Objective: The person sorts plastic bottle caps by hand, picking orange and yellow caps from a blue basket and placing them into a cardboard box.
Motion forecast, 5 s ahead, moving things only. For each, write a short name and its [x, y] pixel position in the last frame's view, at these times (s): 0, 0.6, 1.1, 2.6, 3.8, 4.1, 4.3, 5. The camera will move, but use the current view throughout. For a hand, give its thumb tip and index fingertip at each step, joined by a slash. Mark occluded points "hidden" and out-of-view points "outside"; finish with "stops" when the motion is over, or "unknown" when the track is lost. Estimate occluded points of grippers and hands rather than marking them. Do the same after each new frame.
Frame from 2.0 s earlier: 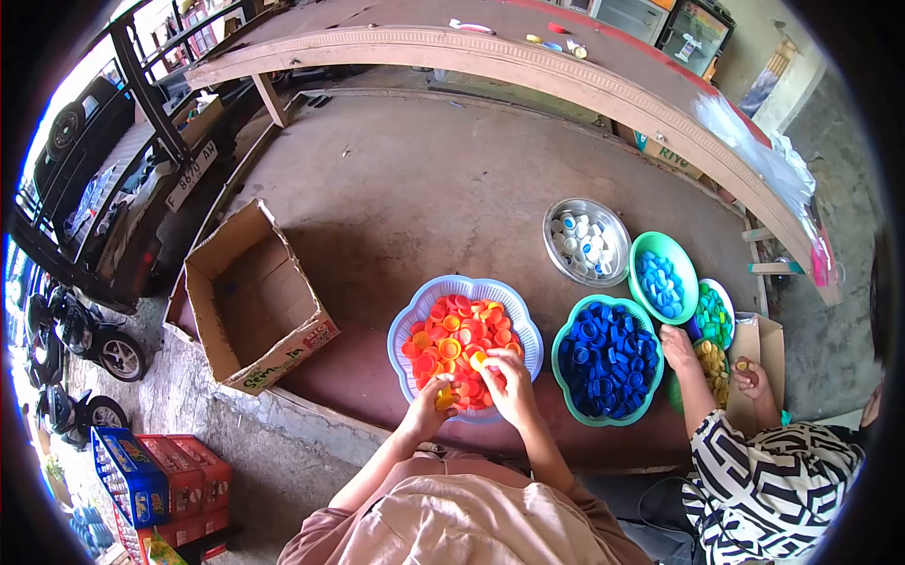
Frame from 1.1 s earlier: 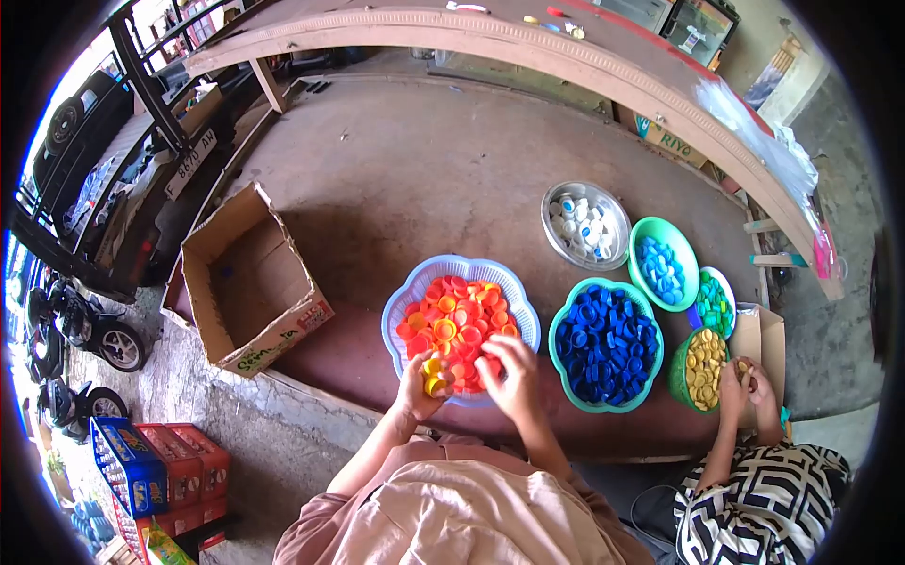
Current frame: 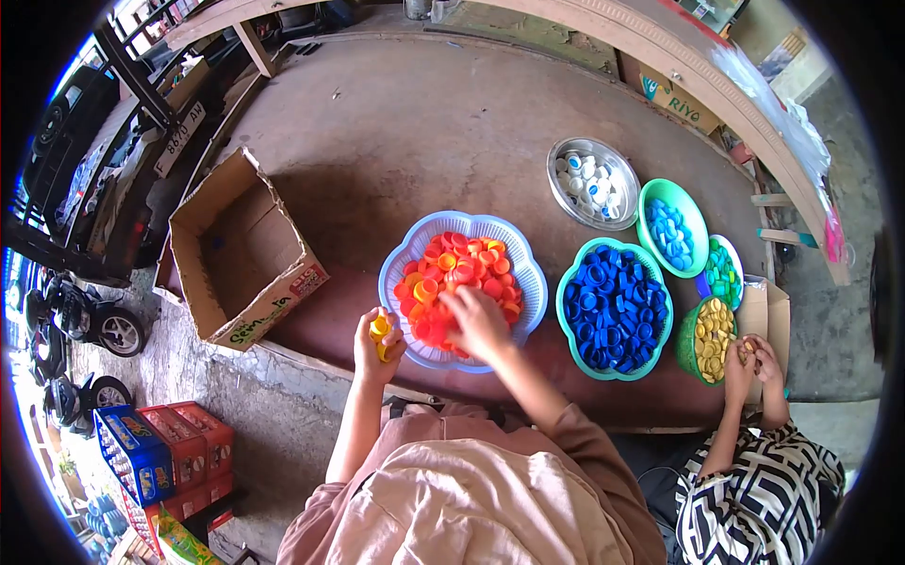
open cardboard box: [245, 250] [245, 251] [241, 233] [293, 205] [292, 219] stops
handful of yellow bottle caps: [380, 335] [278, 333] [258, 305] [242, 310] [309, 296] stops
yellow bottle cap: hidden hidden hidden hidden [451, 294] [470, 296] [498, 294] [446, 356]
left hand: [373, 310]/[380, 316] [240, 306]/[272, 319] [249, 281]/[257, 285] [245, 281]/[244, 294] [320, 283]/[313, 287] [326, 292]/[320, 290] [328, 290]/[322, 292] [433, 374]/[439, 341]
right hand: [452, 328]/[445, 293] [456, 346]/[449, 331] [530, 344]/[533, 336] [534, 366]/[536, 356] [445, 303]/[451, 285] [461, 301]/[472, 287] [486, 299]/[496, 293] [452, 349]/[442, 348]

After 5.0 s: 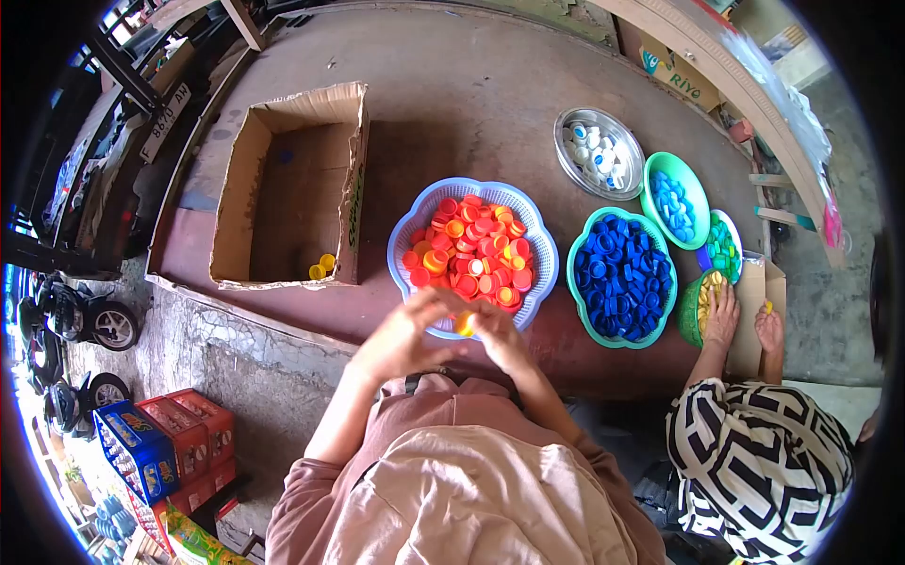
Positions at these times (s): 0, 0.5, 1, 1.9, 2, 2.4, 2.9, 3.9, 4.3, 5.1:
yellow bottle cap: [465, 325] [303, 229] [323, 249] stops
pink bottle cap: hidden [523, 280] [525, 282] [444, 327] [423, 320] [305, 254] [327, 261] stops
left hand: [456, 344]/[463, 309] [319, 232]/[309, 213] [323, 238]/[304, 216] [452, 343]/[443, 317] [433, 333]/[420, 308] [316, 262]/[296, 246] [438, 299]/[412, 272] [423, 298]/[395, 273] [464, 308]/[424, 270] [527, 346]/[519, 302]
right hand: [471, 317]/[459, 317] [526, 285]/[530, 265] [527, 276]/[528, 273] [481, 328]/[476, 318] [484, 328]/[480, 318] [515, 314]/[514, 301] [469, 266]/[494, 232] [515, 250]/[517, 235] [532, 246]/[535, 230] [489, 273]/[475, 245]

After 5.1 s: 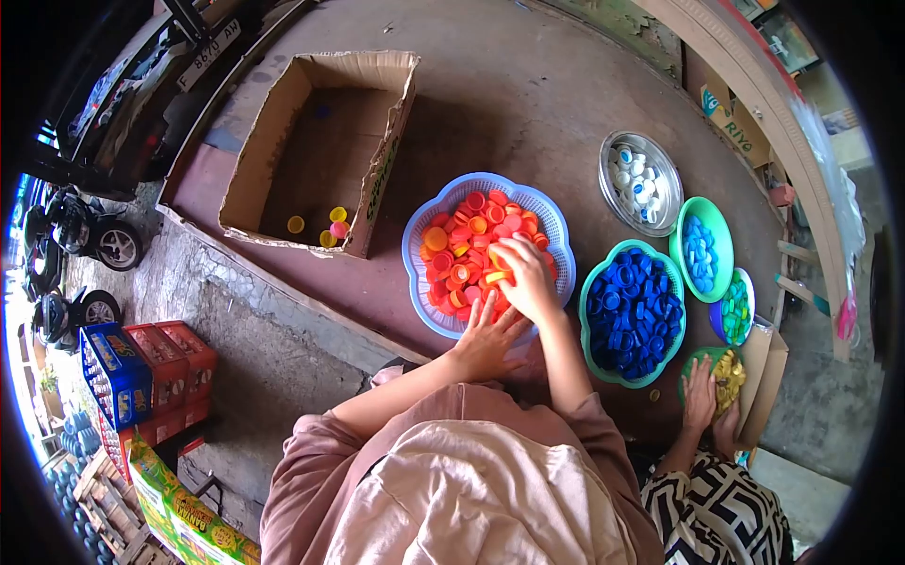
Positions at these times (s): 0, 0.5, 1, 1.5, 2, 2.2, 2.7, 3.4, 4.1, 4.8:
yellow bottle cap: hidden hidden [432, 236] [415, 228] [367, 225] [350, 225] [313, 223] stops
yellow bottle cap: hidden hidden hidden hidden hidden hidden hidden [447, 257] [330, 215] [330, 215]
left hand: [522, 362]/[526, 315] [457, 265]/[461, 245] [466, 263]/[461, 248] [418, 241]/[417, 220] [382, 239]/[374, 215] [457, 300]/[457, 274] [463, 291]/[460, 267] [449, 270]/[445, 258] [414, 251]/[405, 227] [413, 265]/[407, 244]
right hand: [502, 279]/[495, 247] [530, 280]/[530, 258] [528, 273]/[532, 256] [525, 274]/[533, 255] [467, 283]/[466, 247] [479, 277]/[482, 243] [519, 255]/[539, 236] [535, 267]/[548, 243] [445, 288]/[467, 245] [501, 223]/[506, 208]

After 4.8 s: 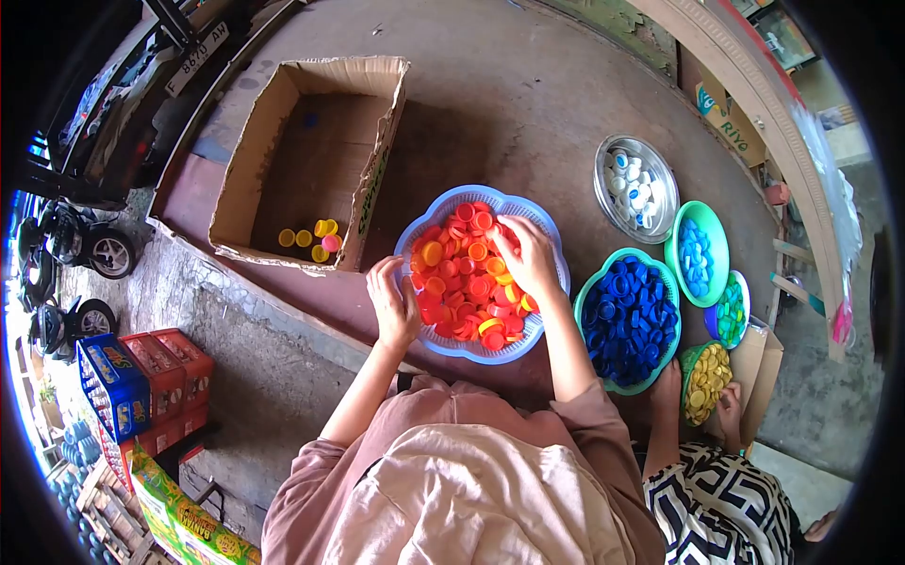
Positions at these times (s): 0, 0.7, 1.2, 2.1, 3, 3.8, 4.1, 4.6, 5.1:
pink bottle cap: hidden hidden hidden hidden hidden [477, 297] [486, 305] [475, 311] [291, 218]
left hand: [406, 280]/[400, 260] [437, 284]/[421, 253] [522, 329]/[510, 272] [444, 268]/[445, 262] [422, 273]/[427, 266] [467, 296]/[468, 289] [477, 310]/[478, 297] [464, 306]/[469, 296] [301, 223]/[288, 200]
right hand: [495, 237]/[500, 220] [476, 321]/[481, 291] [514, 296]/[538, 271] [516, 302]/[539, 279] [519, 305]/[538, 283] [495, 308]/[501, 287] [488, 316]/[489, 304] [489, 327]/[492, 307] [509, 323]/[519, 298]

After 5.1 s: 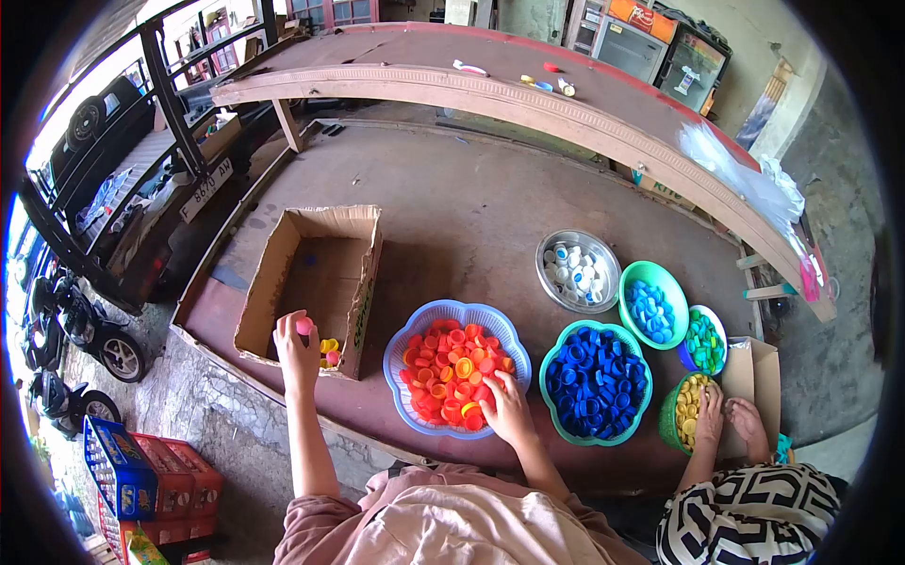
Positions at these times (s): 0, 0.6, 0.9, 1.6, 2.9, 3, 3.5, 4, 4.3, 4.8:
left hand: [311, 330]/[302, 313] [447, 399]/[441, 378] [436, 391]/[424, 366] [475, 426]/[483, 396] [439, 395]/[425, 360] [440, 399]/[420, 362] [503, 406]/[481, 368] [501, 450]/[496, 412] [450, 417]/[444, 395] [428, 372]/[424, 354]
right hand: [482, 402]/[487, 379] [473, 380]/[498, 353] [442, 384]/[459, 352] [508, 377]/[509, 363] [497, 353]/[495, 343] [498, 356]/[497, 347] [493, 369]/[490, 356] [452, 405]/[444, 384] [485, 381]/[485, 372] [490, 366]/[492, 358]

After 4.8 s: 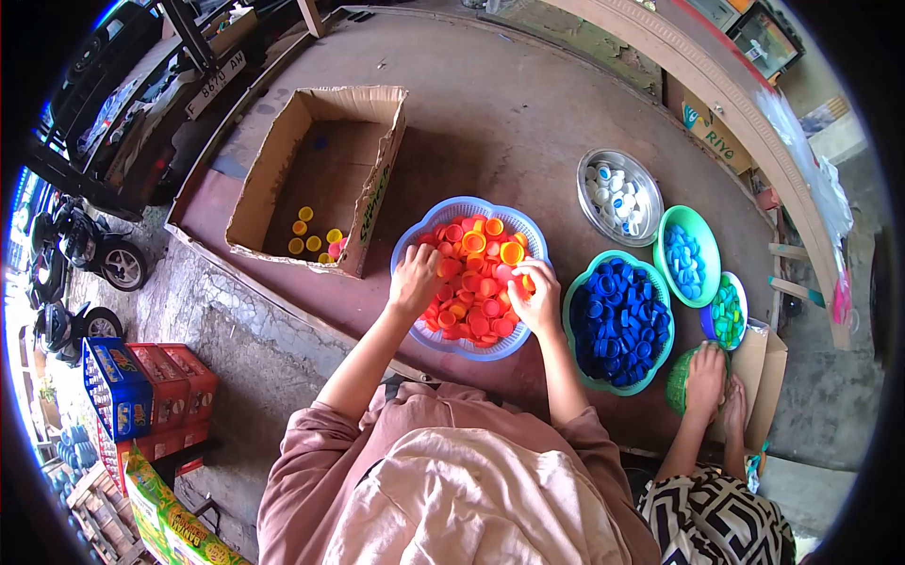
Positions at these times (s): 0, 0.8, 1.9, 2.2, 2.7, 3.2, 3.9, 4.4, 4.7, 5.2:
yellow bottle cap: hidden [354, 231] [328, 248] stops
left hand: [441, 277]/[439, 256] [359, 241]/[343, 222] [440, 302]/[426, 270] [473, 272]/[447, 233] [511, 340]/[496, 294] [503, 349]/[491, 305] [493, 321]/[478, 288] [459, 296]/[444, 257] [458, 289]/[427, 258] [412, 260]/[414, 248]
right hand: [513, 281]/[518, 273] [502, 307]/[506, 286] [460, 339]/[460, 315] [509, 305]/[518, 284] [521, 279]/[532, 262] [451, 250]/[467, 240] [437, 317]/[449, 288] [524, 303]/[539, 279] [462, 285]/[491, 260] [445, 297]/[444, 268]

